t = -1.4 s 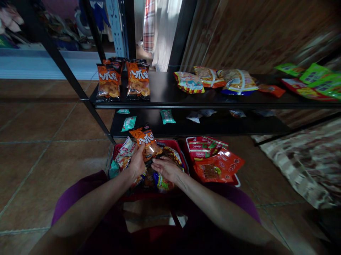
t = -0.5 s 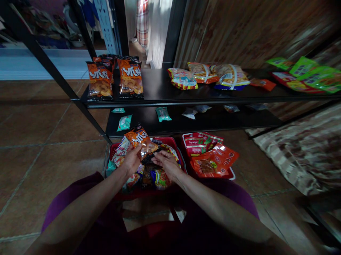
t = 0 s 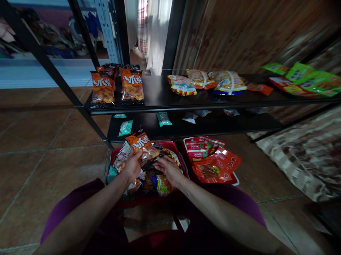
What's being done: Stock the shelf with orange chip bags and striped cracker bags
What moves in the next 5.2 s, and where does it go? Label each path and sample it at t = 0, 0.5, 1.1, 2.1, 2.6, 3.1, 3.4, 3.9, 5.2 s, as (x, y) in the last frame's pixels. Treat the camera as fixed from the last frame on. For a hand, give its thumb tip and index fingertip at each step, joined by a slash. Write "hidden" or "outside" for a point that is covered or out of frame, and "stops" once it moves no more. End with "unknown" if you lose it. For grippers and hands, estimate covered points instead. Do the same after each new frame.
orange chip bag: (143, 147) (145, 148) (147, 147) (143, 148) (144, 150) (145, 150) (142, 149) (148, 153) (149, 151)
left hand: (144, 149)/(142, 148) (143, 149)/(145, 147) (140, 146)/(142, 145) (138, 142)/(140, 141) (138, 142)/(142, 141) (136, 140)/(141, 141) (134, 139)/(139, 139) (138, 140)/(141, 141) (145, 147)/(145, 145)
right hand: (157, 158)/(159, 160) (158, 159)/(160, 158) (159, 155)/(158, 153) (155, 167)/(151, 169) (153, 170)/(143, 166) (153, 171)/(142, 166) (152, 173)/(151, 154) (157, 157)/(155, 152) (160, 153)/(159, 152)

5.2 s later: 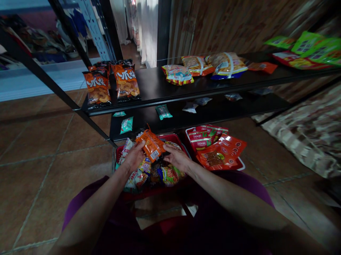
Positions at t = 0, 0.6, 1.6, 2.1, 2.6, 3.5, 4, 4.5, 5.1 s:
orange chip bag: (151, 145) (146, 145) (154, 143) (150, 145) (144, 140) (129, 129) (130, 107) (130, 104) (92, 82)
left hand: (146, 142)/(147, 140) (142, 142)/(144, 142) (137, 139)/(139, 138) (134, 140)/(136, 139) unknown
right hand: (162, 146)/(161, 146) (158, 162)/(151, 151) (166, 145)/(163, 146) (162, 156)/(159, 151) (176, 150)/(167, 139) (129, 129)/(131, 123) (137, 105)/(134, 102) (139, 92)/(135, 91) (94, 82)/(100, 73)

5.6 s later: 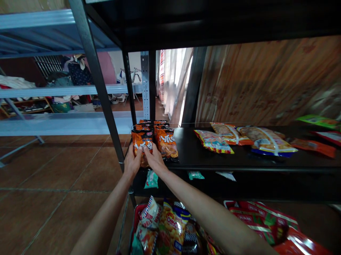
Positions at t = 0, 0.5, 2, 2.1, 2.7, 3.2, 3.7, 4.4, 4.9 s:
left hand: (140, 147)/(138, 143) (139, 145)/(137, 140) (140, 144)/(135, 139) (141, 144)/(136, 139) (142, 143)/(136, 135) (141, 147)/(134, 137) (141, 145)/(133, 135) (140, 146)/(134, 137) (141, 148)/(135, 139)
right hand: (145, 146)/(146, 142) (144, 144)/(147, 139) (142, 132)/(148, 129) (143, 131)/(147, 128) (145, 137)/(152, 130) (145, 138)/(153, 130) (145, 138)/(151, 130) (145, 140)/(152, 132) (144, 143)/(151, 134)

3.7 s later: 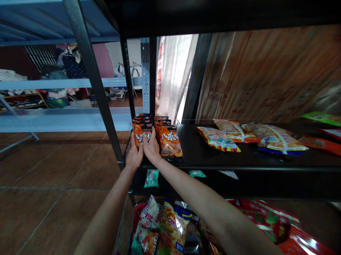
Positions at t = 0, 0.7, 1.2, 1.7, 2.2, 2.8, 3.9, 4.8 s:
orange chip bag: (143, 137) (143, 138) (143, 138) (142, 139) (141, 141) (142, 140) (160, 138) (169, 145)
left hand: (141, 143)/(132, 132) (140, 144)/(134, 134) (141, 146)/(135, 136) (140, 165)/(139, 152) (141, 169)/(140, 154) (143, 165)/(140, 152) (160, 151)/(150, 137) (170, 154)/(162, 147)
right hand: (145, 135)/(152, 127) (145, 138)/(152, 128) (145, 140)/(152, 131) (143, 145)/(151, 134) (143, 146)/(150, 134) (147, 154)/(147, 138) (165, 154)/(169, 138) (175, 132)/(172, 137)

